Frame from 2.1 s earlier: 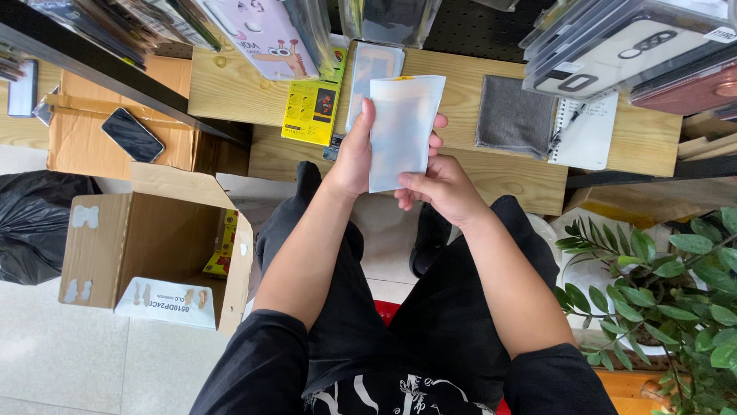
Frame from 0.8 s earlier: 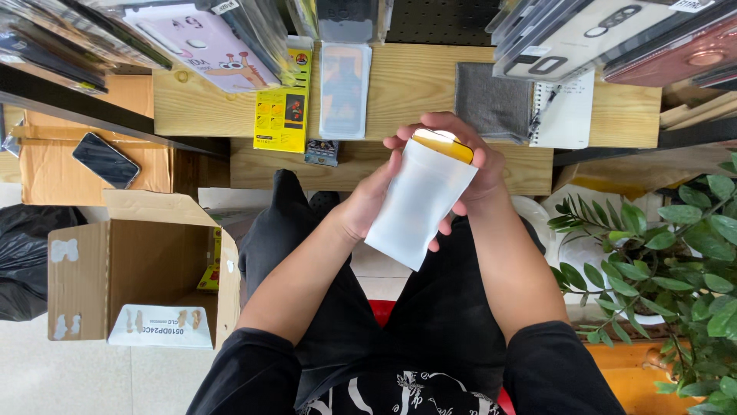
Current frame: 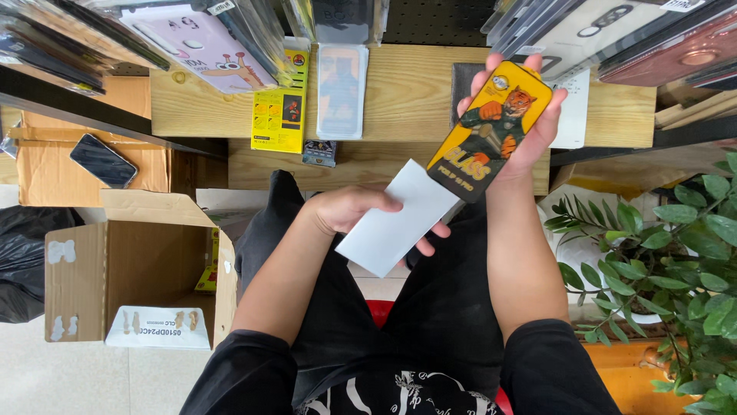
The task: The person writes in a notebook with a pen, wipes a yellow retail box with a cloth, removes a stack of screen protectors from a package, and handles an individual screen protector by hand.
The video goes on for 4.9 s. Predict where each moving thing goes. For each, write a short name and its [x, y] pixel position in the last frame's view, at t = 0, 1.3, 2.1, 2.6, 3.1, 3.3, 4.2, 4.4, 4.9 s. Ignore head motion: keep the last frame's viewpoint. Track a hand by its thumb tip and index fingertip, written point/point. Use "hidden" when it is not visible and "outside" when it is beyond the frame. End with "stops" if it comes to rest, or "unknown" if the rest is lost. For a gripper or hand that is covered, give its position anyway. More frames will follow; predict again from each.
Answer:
yellow tiger-print glass screen protector: [489, 131] [399, 179] [379, 156] [380, 153] [375, 149] [355, 138] [384, 153] [371, 146] [335, 128]
white translucent protector sleeve: [397, 218] [390, 180] [375, 161] [375, 158] [370, 155] [351, 145] [377, 157] [364, 152] [328, 137]
left hand: [398, 205]/[441, 213] [380, 136]/[434, 148] [347, 120]/[408, 122] [351, 117]/[403, 115] [345, 115]/[392, 116] [321, 102]/[370, 98] [359, 123]/[405, 122] [341, 113]/[392, 106] [294, 98]/[326, 60]
right hand: [557, 93]/[528, 63] [442, 127]/[421, 113] [442, 108]/[439, 115] [415, 147]/[418, 96] [391, 170]/[379, 111] [371, 199]/[354, 144] [391, 165]/[397, 101] [369, 192]/[362, 132] [340, 235]/[318, 187]

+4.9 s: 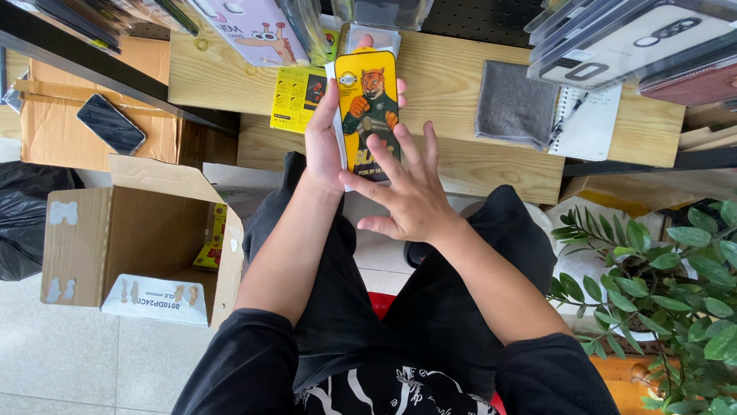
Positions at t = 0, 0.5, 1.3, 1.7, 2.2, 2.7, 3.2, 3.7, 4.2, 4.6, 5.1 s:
yellow tiger-print glass screen protector: [368, 116] [364, 116] [404, 147] [405, 146] [415, 158] [423, 160] [413, 156] [394, 142] [365, 116] [364, 118] [372, 126]
white translucent protector sleeve: [360, 126] [358, 124] [398, 148] [398, 149] [407, 159] [414, 163] [403, 155] [392, 144] [362, 123] [360, 121] [366, 130]
left hand: [332, 81]/[367, 45] [326, 79]/[361, 42] [376, 102]/[428, 84] [371, 103]/[428, 82] [394, 119]/[442, 118] [402, 124]/[448, 105] [391, 112]/[433, 94] [374, 97]/[410, 77] [332, 82]/[372, 70] [328, 85]/[345, 62] [336, 96]/[353, 80]
right hand: [359, 227]/[342, 176] [398, 193]/[391, 136] [431, 167]/[448, 103] [396, 201]/[373, 145] [441, 169]/[449, 99] [422, 173]/[427, 105] [448, 161]/[460, 93] [436, 188]/[423, 118] [422, 220]/[394, 164] [416, 211]/[397, 157] [382, 224]/[359, 177]

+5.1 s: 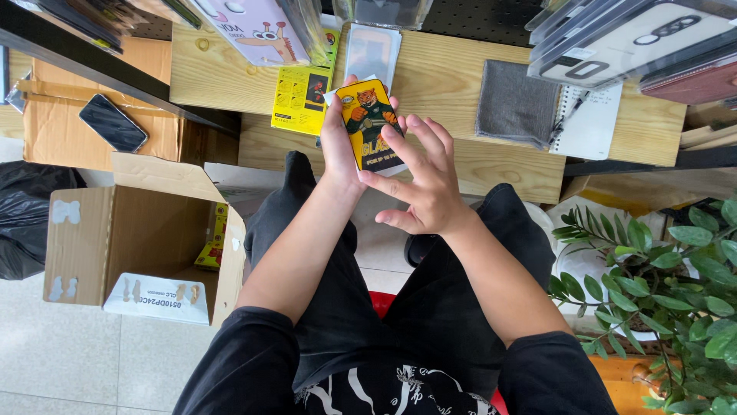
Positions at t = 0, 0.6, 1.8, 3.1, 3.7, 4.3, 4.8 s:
yellow tiger-print glass screen protector: [372, 124] [365, 122] [431, 161] [477, 144] [471, 141] stops
white translucent protector sleeve: [366, 128] [360, 126] [413, 160] [378, 120] [383, 125] [388, 126] [390, 128]
left hand: [336, 94]/[353, 78] [329, 88]/[349, 73] [439, 154]/[433, 95] [399, 110]/[379, 68] [402, 109]/[389, 74] [407, 112]/[396, 79] [410, 114]/[399, 80]
right hand: [382, 222]/[358, 175] [414, 208]/[396, 161] [463, 174]/[427, 124] [538, 107]/[469, 75] [528, 107]/[467, 82] [525, 95]/[466, 77] [527, 96]/[465, 77]

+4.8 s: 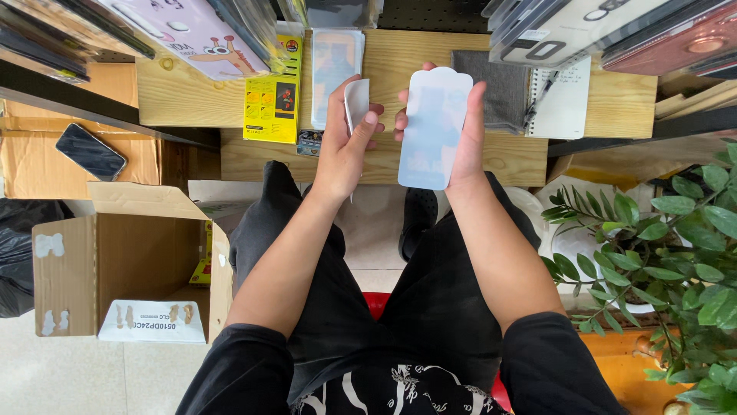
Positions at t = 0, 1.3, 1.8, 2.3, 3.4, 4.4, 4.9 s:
yellow tiger-print glass screen protector: [434, 130] [432, 134] [429, 129] [416, 131] [358, 112] [390, 143] [361, 139]
white translucent protector sleeve: [356, 130] [360, 133] [363, 132] [391, 154] [347, 146] [370, 168] [350, 151]
left hand: [372, 114]/[360, 81] [374, 116]/[363, 82] [378, 117]/[367, 85] [405, 136]/[415, 107] [315, 87]/[380, 82] [369, 120]/[413, 121] [331, 108]/[367, 66]
right hand: [484, 84]/[424, 71] [483, 93]/[417, 77] [477, 82]/[419, 72] [407, 103]/[415, 80] [355, 222]/[326, 176] [415, 144]/[424, 77] [355, 202]/[338, 143]

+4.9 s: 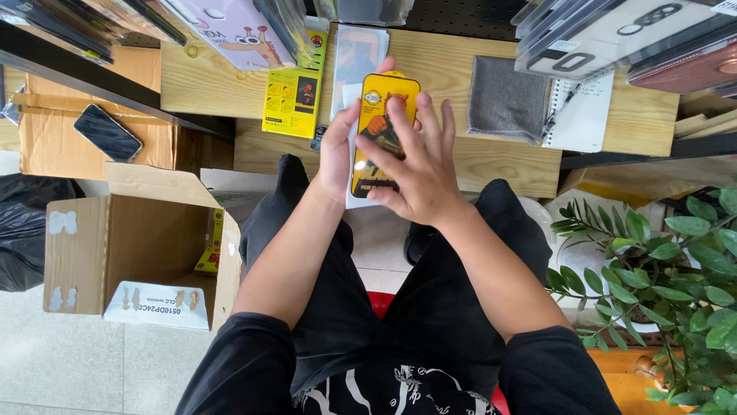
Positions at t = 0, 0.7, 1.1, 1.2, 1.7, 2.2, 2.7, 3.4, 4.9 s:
yellow tiger-print glass screen protector: [385, 136] [357, 118] [386, 139] [392, 145] [415, 165] [479, 128] [478, 134] [474, 137] [498, 124]
white translucent protector sleeve: [372, 148] [346, 131] [374, 148] [382, 154] [402, 175] [384, 139] [393, 139] [397, 146] [401, 194]
left hand: [358, 104]/[395, 65] [327, 83]/[353, 46] [360, 99]/[400, 67] [373, 103]/[410, 72] [402, 121]/[443, 126] [382, 105]/[388, 114] [396, 117]/[386, 103] [399, 121]/[389, 105] [422, 182]/[433, 163]
right hand: [372, 199]/[360, 139] [378, 223]/[347, 180] [420, 166]/[411, 108] [435, 151]/[429, 92] [456, 142]/[412, 94] [531, 118]/[471, 72] [549, 99]/[470, 76] [540, 101]/[461, 82] [575, 84]/[500, 61]

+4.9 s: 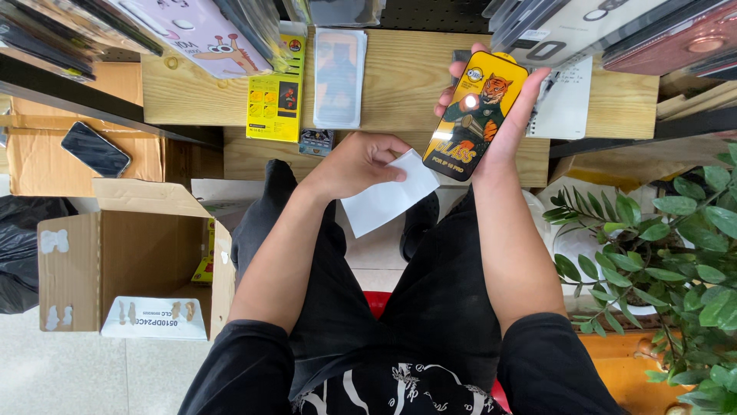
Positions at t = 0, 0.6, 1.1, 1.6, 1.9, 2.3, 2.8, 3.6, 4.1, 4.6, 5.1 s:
yellow tiger-print glass screen protector: [476, 116] [478, 115] [443, 120] [390, 157] [378, 152] hidden hidden [396, 130] [389, 121] [318, 108] hidden
white translucent protector sleeve: [387, 193] [386, 191] [399, 197] [388, 160] [378, 152] [384, 113] [396, 124] [396, 129] [389, 120] [318, 108] [285, 72]
left hand: [406, 179]/[416, 160] [404, 177]/[417, 153] [419, 161]/[414, 153] [396, 125]/[387, 121] [378, 111]/[370, 108] [370, 118]/[350, 99] [373, 119]/[361, 128] [373, 131]/[369, 113] [372, 118]/[366, 100] [301, 99]/[276, 79] [299, 94]/[264, 75]
right hand: [547, 72]/[474, 54] [548, 73]/[476, 53] [503, 75]/[457, 59] [443, 95]/[401, 104] [388, 133]/[390, 93] [405, 116]/[414, 113] [412, 116]/[440, 127] [414, 134]/[424, 117] [411, 123]/[419, 111] [409, 106]/[409, 111] [395, 118]/[395, 118]

